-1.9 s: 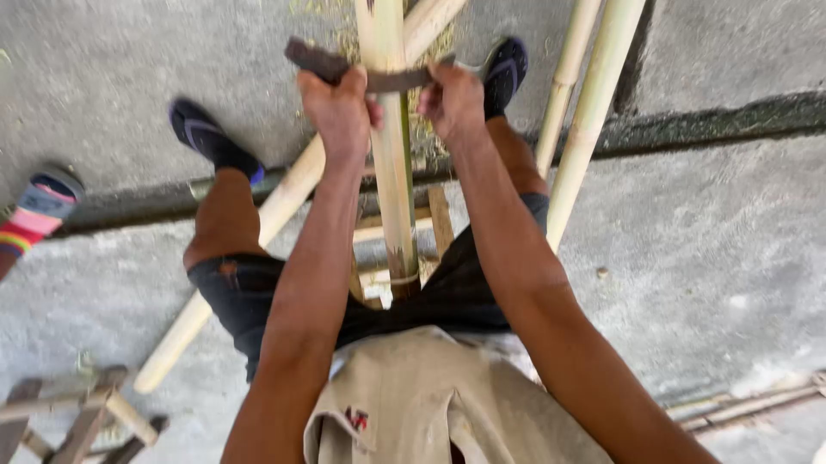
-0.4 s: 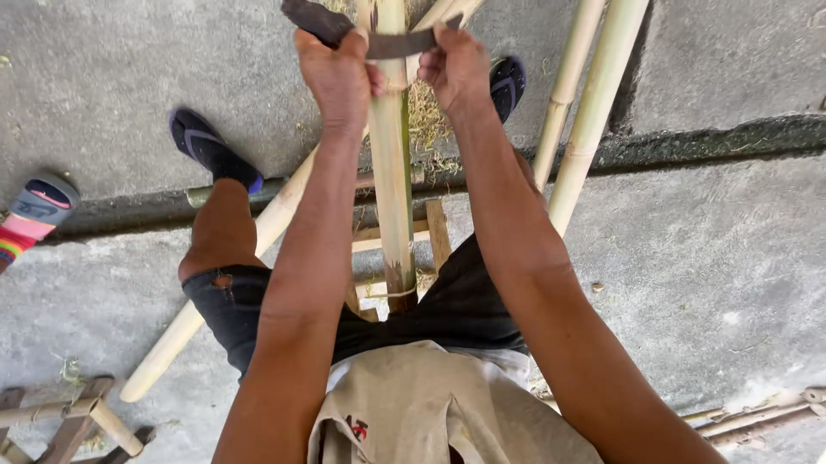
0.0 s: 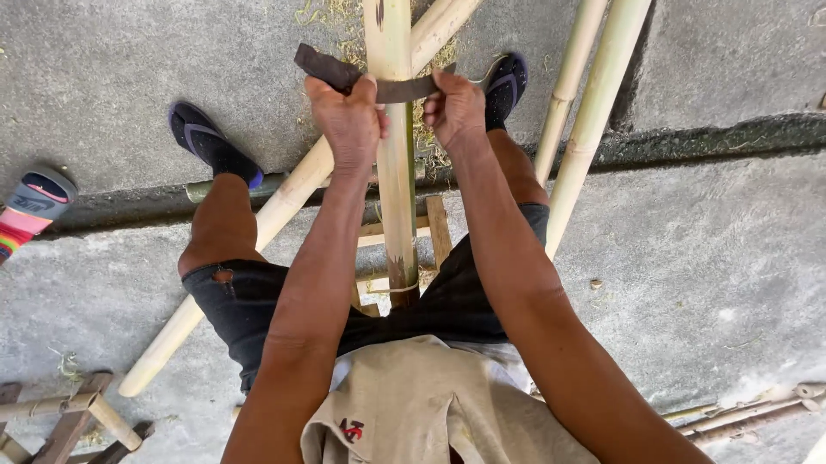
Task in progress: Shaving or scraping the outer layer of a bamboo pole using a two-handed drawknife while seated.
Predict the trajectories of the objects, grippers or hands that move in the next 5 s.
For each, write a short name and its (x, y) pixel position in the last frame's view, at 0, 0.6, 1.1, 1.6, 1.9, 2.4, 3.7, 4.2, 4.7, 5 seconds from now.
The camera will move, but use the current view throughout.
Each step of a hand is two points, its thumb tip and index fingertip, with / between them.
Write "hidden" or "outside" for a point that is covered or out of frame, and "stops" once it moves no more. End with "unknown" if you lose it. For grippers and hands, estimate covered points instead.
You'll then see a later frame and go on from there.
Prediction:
curved metal knife: (382, 90) (379, 86) (377, 93) (377, 98) (383, 84) (377, 87) (380, 63) (357, 45) (382, 12) (381, 15)
left hand: (370, 77)/(345, 79) (362, 75)/(341, 67) (356, 82)/(336, 77) (356, 87)/(335, 82) (367, 71)/(343, 72) (357, 73)/(337, 77) (362, 51)/(350, 49) (337, 27)/(327, 29) (337, 37)/(316, 43) (356, 51)/(330, 45)
right hand: (436, 75)/(433, 85) (438, 64)/(432, 73) (440, 63)/(438, 69) (442, 61)/(437, 70) (439, 71)/(436, 81) (437, 75)/(433, 83) (447, 65)/(444, 74) (423, 24)/(442, 0) (446, 24)/(448, 31) (433, 50)/(432, 52)

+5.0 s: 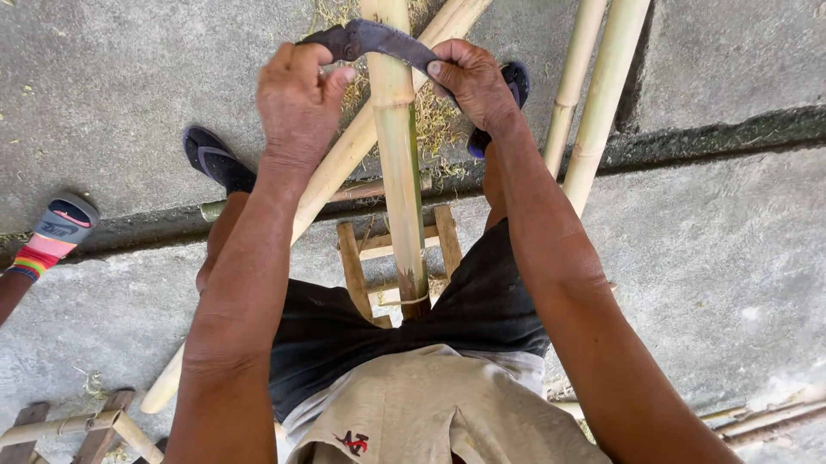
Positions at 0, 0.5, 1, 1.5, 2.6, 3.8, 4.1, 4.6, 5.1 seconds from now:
curved metal knife: (377, 36) (382, 79) (384, 96) (381, 87) (370, 89) (390, 100) (381, 80) (380, 78) (381, 103)
left hand: (354, 70)/(329, 65) (362, 101)/(361, 102) (366, 114)/(350, 111) (358, 101)/(346, 110) (343, 106)/(338, 110) (370, 111)/(355, 118) (358, 91)/(345, 99) (354, 90)/(342, 98) (356, 113)/(345, 119)
right hand: (428, 68)/(427, 69) (419, 68)/(430, 70) (425, 80)/(427, 81) (424, 71)/(428, 72) (413, 69)/(430, 75) (421, 101)/(423, 106) (424, 91)/(421, 92) (425, 92)/(432, 86) (425, 87)/(435, 94)

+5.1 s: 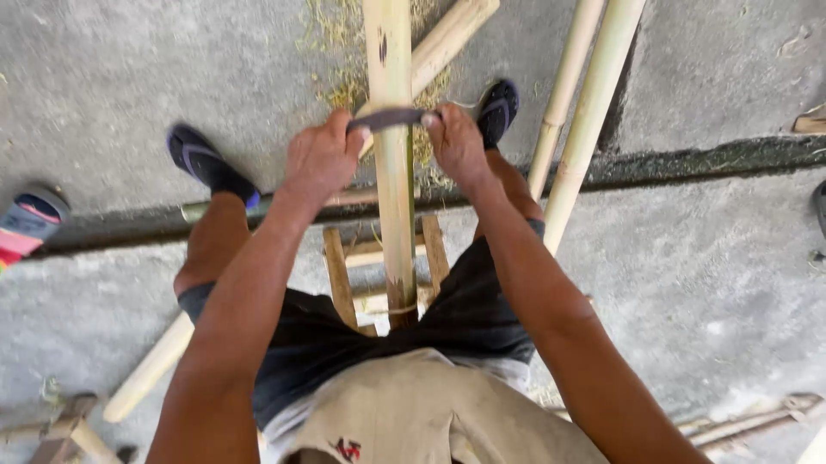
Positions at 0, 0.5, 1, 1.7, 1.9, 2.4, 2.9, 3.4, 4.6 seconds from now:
curved metal knife: (385, 117) (378, 121) (380, 102) (389, 127) (376, 73) (281, 155) (281, 146) (263, 169) (305, 218)
left hand: (361, 127)/(349, 132) (351, 130)/(346, 137) (352, 114)/(347, 125) (368, 134)/(353, 139) (351, 94)/(346, 103) (282, 195)/(288, 199) (279, 186)/(284, 194) (259, 212)/(268, 219) (300, 248)/(302, 258)
right hand: (428, 104)/(435, 111) (428, 100)/(439, 105) (425, 95)/(438, 108) (428, 126)/(432, 127) (426, 78)/(440, 92) (385, 200)/(438, 157) outside (379, 117)/(423, 80) (389, 250)/(411, 216)

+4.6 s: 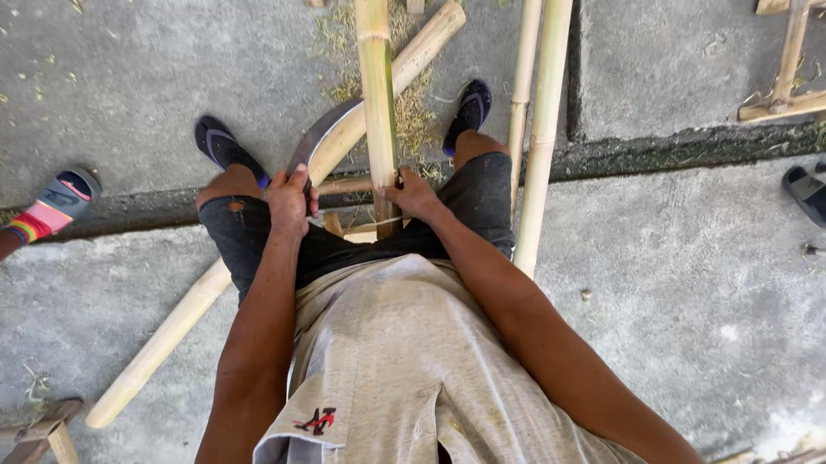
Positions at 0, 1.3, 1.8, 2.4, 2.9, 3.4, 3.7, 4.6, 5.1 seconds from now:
curved metal knife: (310, 139) (363, 60) (366, 101) (370, 63) (372, 118) (371, 119) (368, 55) (369, 100) (372, 74)
left hand: (303, 167)/(305, 180) (344, 77)/(338, 83) (350, 113)/(347, 117) (355, 73)/(346, 78) (357, 118)/(351, 124) (353, 120)/(346, 123) (350, 65)/(341, 72) (354, 109)/(348, 118) (355, 86)/(347, 90)
right hand: (380, 191)/(401, 170) (398, 61)/(405, 66) (404, 99)/(412, 101) (411, 64)/(416, 63) (413, 113)/(420, 112) (411, 119)/(415, 113) (406, 61)/(410, 59) (410, 108)/(416, 105) (409, 80)/(412, 71)

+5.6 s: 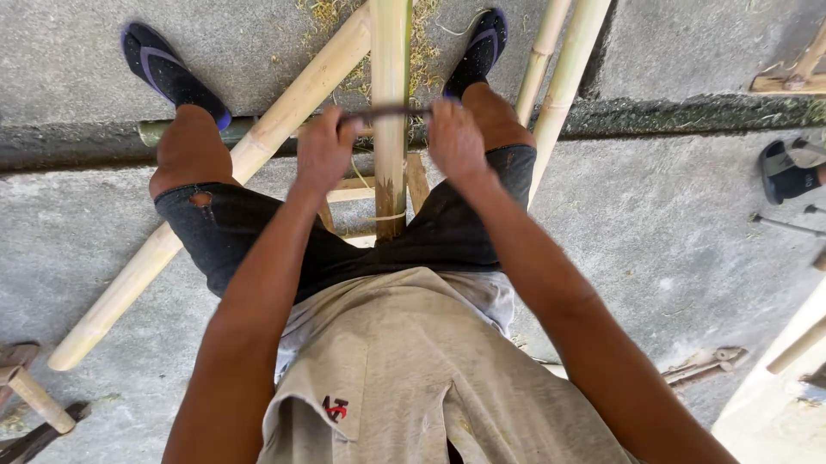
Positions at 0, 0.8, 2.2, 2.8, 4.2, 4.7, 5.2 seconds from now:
curved metal knife: (377, 112) (382, 97) hidden (348, 16) (380, 172) (214, 165) (171, 149)
left hand: (358, 122)/(349, 130) (365, 109)/(358, 113) (350, 24)/(341, 30) (353, 26)/(343, 18) (364, 184)/(354, 179) (228, 214)/(232, 216) (188, 189)/(199, 204)
right hand: (429, 116)/(438, 113) (433, 106)/(441, 94) unknown

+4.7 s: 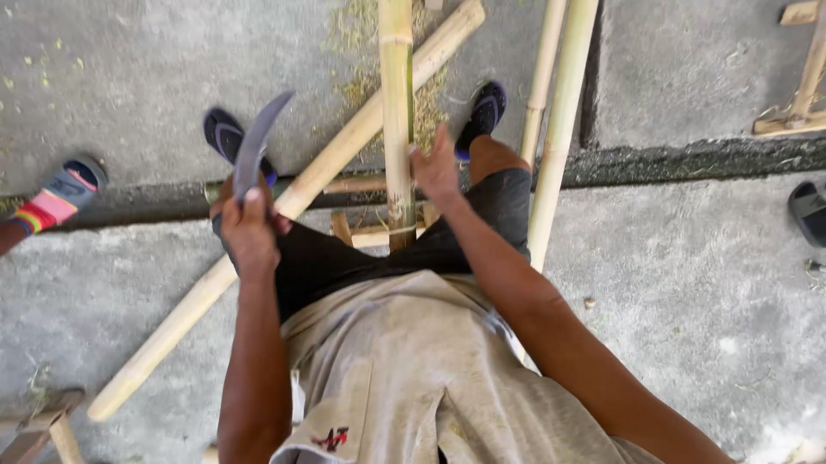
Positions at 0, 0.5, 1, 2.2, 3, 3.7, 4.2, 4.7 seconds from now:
curved metal knife: (250, 151) (221, 147) (219, 137) (250, 142) (254, 140) (250, 140) (268, 130) (274, 131)
partly shaved bamboo pole with green strip: (398, 119) (398, 119) (398, 119) (398, 119) (398, 119) (396, 109) (395, 74) (398, 81)
left hand: (256, 190)/(260, 194) (228, 176)/(236, 190) (227, 171)/(237, 182) (248, 174)/(254, 190) (252, 173)/(258, 189) (251, 178)/(254, 185) (264, 164)/(270, 173) (271, 155)/(274, 168)
right hand: (413, 143)/(440, 123) (378, 41)/(414, 20) (386, 63)/(425, 25) (399, 186)/(409, 198) (396, 173)/(399, 172) (391, 169)/(408, 155) (395, 123)/(395, 114) (387, 116)/(386, 117)

